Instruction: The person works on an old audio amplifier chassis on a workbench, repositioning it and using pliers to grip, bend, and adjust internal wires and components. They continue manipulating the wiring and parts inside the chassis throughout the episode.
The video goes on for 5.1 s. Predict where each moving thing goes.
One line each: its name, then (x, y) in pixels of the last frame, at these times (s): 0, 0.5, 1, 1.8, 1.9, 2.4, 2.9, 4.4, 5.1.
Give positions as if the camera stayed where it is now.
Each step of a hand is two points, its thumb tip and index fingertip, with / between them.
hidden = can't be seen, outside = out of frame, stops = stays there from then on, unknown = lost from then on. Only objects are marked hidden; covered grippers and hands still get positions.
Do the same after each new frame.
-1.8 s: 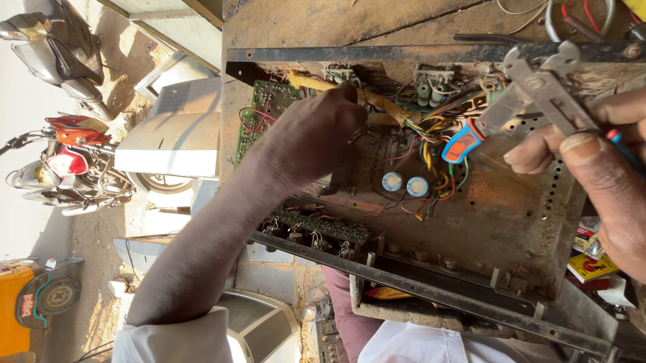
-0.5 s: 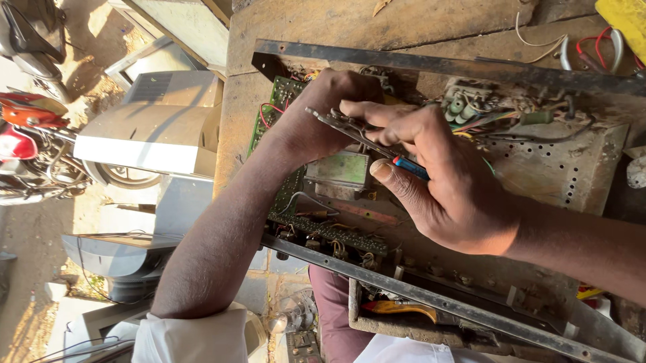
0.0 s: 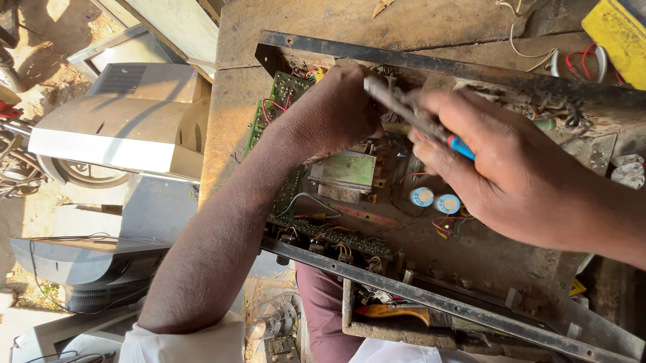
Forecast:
blue and orange handled pliers: (422, 121) (426, 154) (423, 155) (413, 155) (413, 153) (427, 153) (419, 149) (403, 151) (435, 156)
left hand: (377, 123)/(376, 115) (377, 108)/(381, 106) (379, 102)/(381, 102) (380, 109)/(380, 107) (380, 111)/(381, 106) (379, 118)/(389, 119) (374, 124)/(396, 126) (377, 127)/(397, 128) (379, 125)/(400, 123)
right hand: (413, 153)/(401, 120) (427, 192)/(436, 162) (420, 182)/(436, 159) (402, 173)/(435, 173) (401, 171)/(436, 175) (441, 182)/(429, 155) (418, 176)/(436, 174) (456, 178)/(446, 162) (437, 180)/(457, 180)

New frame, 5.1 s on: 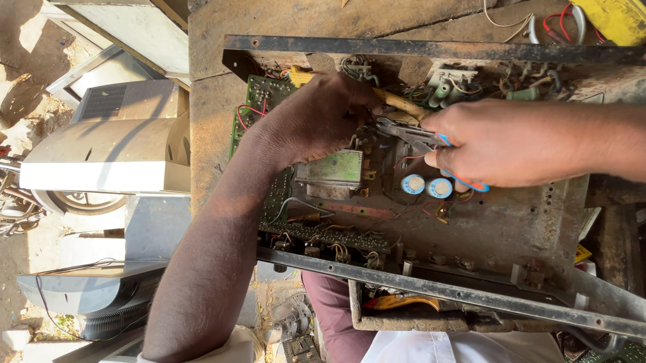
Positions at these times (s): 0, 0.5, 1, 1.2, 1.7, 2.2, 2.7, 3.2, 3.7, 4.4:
blue and orange handled pliers: (422, 139) (423, 145) (404, 142) (400, 142) (398, 139) (394, 138) (415, 146) (414, 141) (417, 144) (416, 150)
left hand: (362, 115)/(383, 110) (377, 124)/(377, 117) (371, 124)/(368, 112) (373, 124)/(369, 110) (372, 124)/(368, 110) (367, 115)/(367, 108) (356, 124)/(372, 111) (358, 114)/(379, 104) (358, 115)/(371, 103) (357, 115)/(372, 101)
right hand: (427, 163)/(448, 160) (432, 164)/(456, 169) (455, 176)/(413, 156) (442, 172)/(404, 154) (440, 171)/(395, 146) (393, 149)/(432, 177) (450, 160)/(458, 160) (469, 163)/(453, 150) (426, 163)/(457, 170) (412, 165)/(428, 183)

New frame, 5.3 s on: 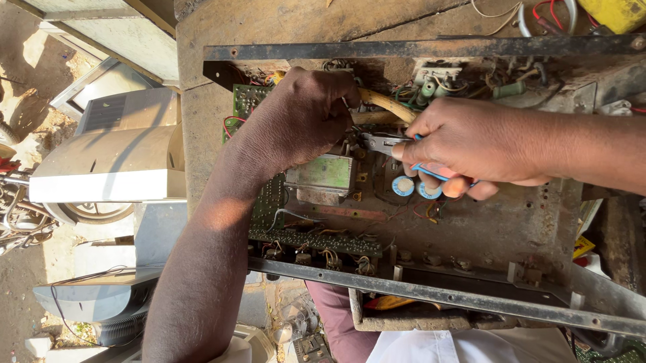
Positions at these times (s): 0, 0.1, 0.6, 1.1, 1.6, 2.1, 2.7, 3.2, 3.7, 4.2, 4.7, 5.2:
blue and orange handled pliers: (402, 148) (409, 150) (510, 164) (561, 204) (597, 232) (587, 204) (568, 155) (491, 154) (438, 125) (434, 121) (428, 138) (399, 121)
left hand: (342, 119)/(352, 107) (344, 119)/(353, 107) (363, 134)/(374, 111) (360, 121)/(360, 108) (356, 118)/(330, 114) (352, 121)/(333, 108) (357, 130)/(359, 119) (376, 140)/(384, 136) (387, 118)/(400, 106) (359, 119)/(331, 107) (351, 115)/(328, 100) (345, 121)/(332, 100)
right hand: (391, 155)/(418, 179) (409, 163)/(432, 185) (511, 192)/(530, 191) (581, 212)/(585, 212) (562, 219)/(565, 216) (566, 205)/(567, 199) (545, 173)/(538, 162) (486, 171)/(507, 149) (435, 151)/(423, 87) (431, 145)/(412, 88) (438, 164)/(429, 126) (425, 143)/(436, 129)

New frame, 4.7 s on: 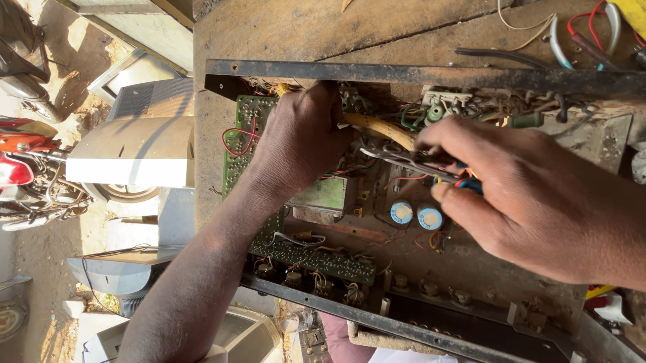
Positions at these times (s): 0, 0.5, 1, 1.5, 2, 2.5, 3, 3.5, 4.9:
blue and orange handled pliers: (429, 168) (400, 148) (395, 154) (380, 152) (383, 148) (380, 153) stops
left hand: (354, 133)/(331, 116) (348, 138)/(335, 116) (347, 136)/(328, 120) (351, 133)/(328, 121) (350, 129)/(331, 117) (352, 130)/(327, 121) (348, 131)/(328, 122) (323, 140)/(315, 140) (287, 203)/(277, 185)
right hand: (437, 198)/(432, 155) (425, 174)/(439, 158) (433, 176)/(449, 170) (454, 175)/(466, 171) (428, 170)/(426, 151) (441, 181)/(448, 173) (430, 186)/(433, 176) (436, 172)/(436, 164) (451, 179)/(462, 169)

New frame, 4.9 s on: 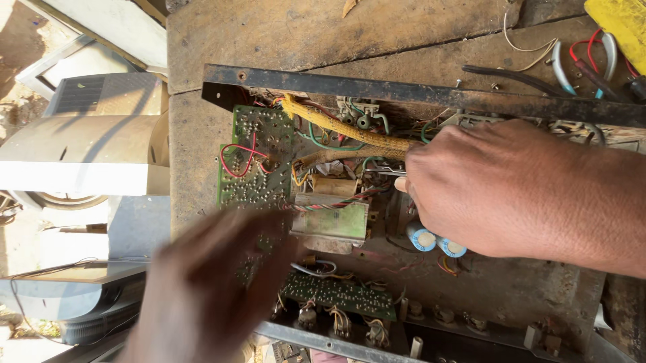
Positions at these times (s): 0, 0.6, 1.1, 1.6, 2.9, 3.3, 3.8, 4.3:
left hand: (307, 236)/(294, 215) (363, 150)/(324, 117) (363, 153)/(333, 121) (355, 148)/(323, 122) (368, 150)/(326, 114) (366, 150)/(327, 115) (362, 146)/(324, 113) (405, 305)/(355, 223)
right hand: (468, 201)/(478, 190) (447, 195)/(455, 162) (455, 225)/(470, 182) (468, 204)/(473, 180) (447, 203)/(445, 163) (449, 208)/(449, 168) (407, 195)/(444, 186) (394, 184)/(431, 186)

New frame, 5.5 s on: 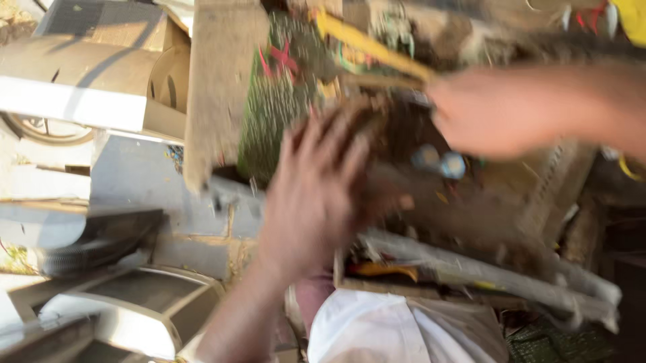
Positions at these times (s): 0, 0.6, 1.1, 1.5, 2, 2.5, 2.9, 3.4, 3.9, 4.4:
blue and orange handled pliers: (422, 101) (438, 148) (444, 143) (445, 143) (444, 146) (435, 148) (436, 147) (440, 152) (436, 160) (431, 144)
open metal amplifier chassis: (419, 156) (424, 147) (427, 150) (428, 148) (427, 151) (424, 153) (426, 142) (424, 137) (423, 162) (424, 161)
left hand: (408, 201)/(374, 115) (406, 211)/(379, 142) (408, 209)/(381, 157) (406, 204)/(383, 160) (404, 206)/(385, 166) (401, 206)/(385, 169) (415, 199)/(380, 143) (399, 125)/(363, 61) (399, 150)/(365, 77) (401, 146)/(378, 88)
right hand: (445, 129)/(469, 136) (450, 167)/(460, 145) (444, 145)/(458, 145) (442, 145)/(460, 149) (438, 150)/(471, 164) (442, 146)/(466, 179) (448, 164)/(466, 160) (481, 176)/(465, 151) (456, 176)/(449, 158) (442, 157)/(441, 145)

